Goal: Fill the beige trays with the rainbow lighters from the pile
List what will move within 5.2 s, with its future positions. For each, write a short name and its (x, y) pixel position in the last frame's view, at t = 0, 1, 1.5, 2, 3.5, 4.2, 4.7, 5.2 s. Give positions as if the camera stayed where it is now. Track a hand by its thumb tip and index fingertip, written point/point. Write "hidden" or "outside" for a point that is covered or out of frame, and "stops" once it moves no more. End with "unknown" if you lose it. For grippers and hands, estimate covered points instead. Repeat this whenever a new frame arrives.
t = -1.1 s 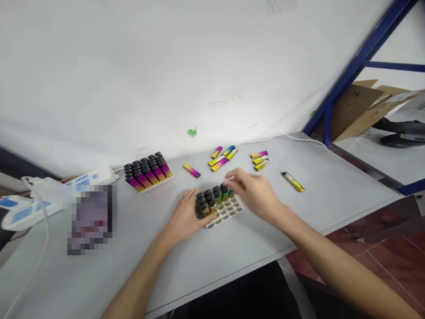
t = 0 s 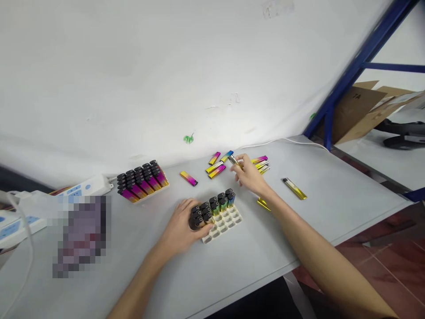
beige lighter tray: (220, 223) (212, 229) (211, 229) (212, 225) stops
yellow gradient lighter: (235, 162) (247, 171) (238, 177) (234, 177) (212, 214) stops
yellow gradient lighter: (264, 205) (264, 205) (264, 205) (264, 205) (262, 202) (238, 183) (241, 181) (244, 189)
left hand: (209, 223)/(203, 213) (201, 228)/(198, 213) (201, 254)/(199, 217) (205, 246)/(200, 212) stops
right hand: (234, 167)/(234, 163) (245, 156)/(246, 177) (236, 163)/(241, 184) (236, 165)/(230, 181) (269, 207)/(271, 205) (233, 180)/(228, 183) (235, 181)/(238, 184) (242, 177)/(251, 197)

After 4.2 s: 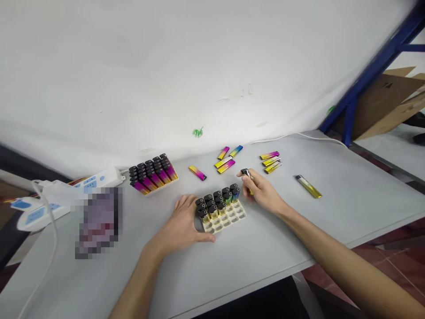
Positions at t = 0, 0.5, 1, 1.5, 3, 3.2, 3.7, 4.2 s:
yellow gradient lighter: (248, 178) (252, 176) (254, 184) (257, 183) (240, 198) (234, 203) (230, 204) (228, 204)
right hand: (243, 175)/(237, 177) (246, 176)/(248, 179) (252, 171)/(261, 193) (254, 171)/(264, 192) (239, 204)/(241, 190) (233, 212)/(236, 200) (231, 207)/(234, 205) (266, 179)/(264, 179)

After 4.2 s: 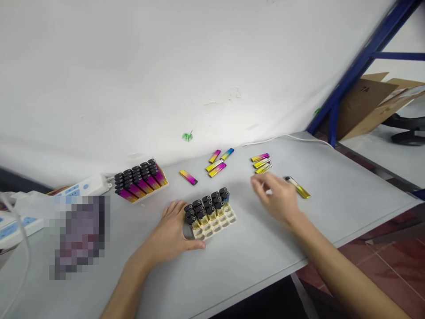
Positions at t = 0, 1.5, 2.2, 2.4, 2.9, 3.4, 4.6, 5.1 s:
yellow gradient lighter: (298, 187) (246, 175) (250, 181) (249, 181) (248, 180) (237, 194) (228, 204) (228, 204)
right hand: (255, 183)/(254, 183) (248, 165)/(238, 177) (247, 167)/(253, 190) (248, 167)/(254, 190) (250, 166)/(244, 186) (236, 189)/(238, 185) (239, 179)/(242, 187) (237, 182)/(242, 190)

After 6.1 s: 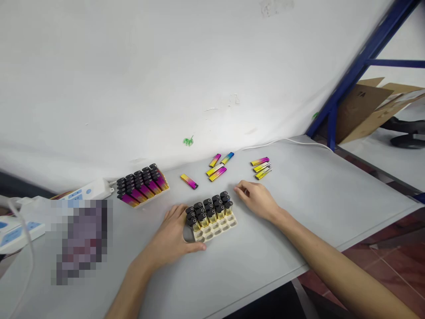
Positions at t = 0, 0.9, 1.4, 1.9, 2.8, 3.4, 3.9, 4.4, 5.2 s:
magenta-yellow lighter: (218, 174) (234, 182) (239, 186) (243, 183) (239, 177) (199, 224) stops
magenta-yellow lighter: (215, 160) (215, 160) (215, 160) (215, 160) (215, 160) (215, 160) (215, 160) (214, 163) (230, 165)
left hand: (204, 246)/(200, 211) (206, 247)/(200, 212) (206, 247)/(199, 212) (205, 246)/(199, 213) (210, 241)/(196, 216) (207, 236)/(193, 224) (206, 229)/(198, 213) stops
right hand: (236, 188)/(237, 193) (235, 185)/(231, 182) (235, 173)/(242, 194) (240, 171)/(247, 191) (235, 182)/(236, 181) (199, 231)/(201, 228) (210, 168)/(213, 169) (211, 158)/(222, 155) (226, 158)/(227, 168)

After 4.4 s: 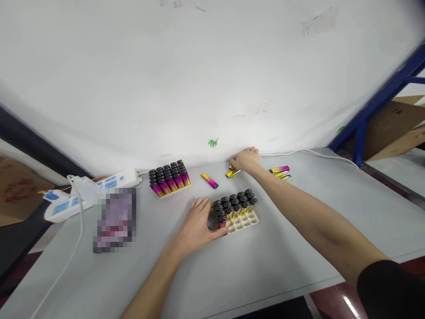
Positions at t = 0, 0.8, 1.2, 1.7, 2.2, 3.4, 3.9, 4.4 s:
magenta-yellow lighter: (233, 165) (254, 167) (256, 176) (256, 172) (262, 175) (256, 176) (272, 196) (232, 219)
left hand: (227, 228)/(218, 212) (226, 226)/(219, 211) (225, 225)/(218, 210) (225, 224)/(218, 208) (225, 225)/(217, 209) (226, 227)/(218, 208) (228, 232)/(221, 198) (232, 227)/(220, 194)
right hand: (231, 160)/(241, 158) (252, 160)/(250, 170) (256, 164)/(253, 177) (252, 168)/(251, 175) (262, 164)/(264, 182) (257, 166)/(251, 181) (268, 191)/(269, 185) (231, 220)/(232, 214)

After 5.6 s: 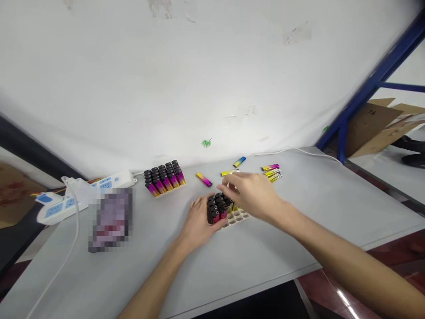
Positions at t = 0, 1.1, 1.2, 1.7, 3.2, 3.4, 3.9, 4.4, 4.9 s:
magenta-yellow lighter: (204, 179) (247, 176) (249, 172) (248, 172) (244, 175) (254, 186) (229, 213) stops
left hand: (224, 220)/(217, 197) (221, 223)/(215, 199) (221, 222)/(215, 199) (219, 221)/(214, 199) (220, 221)/(212, 193) (221, 223)/(209, 190) stops
right hand: (221, 186)/(227, 189) (244, 168)/(242, 168) (243, 170)/(242, 170) (250, 165)/(246, 175) (248, 174)/(243, 180) (252, 187)/(253, 187) (233, 214)/(233, 209) (235, 213)/(234, 211) (259, 168)/(273, 166)

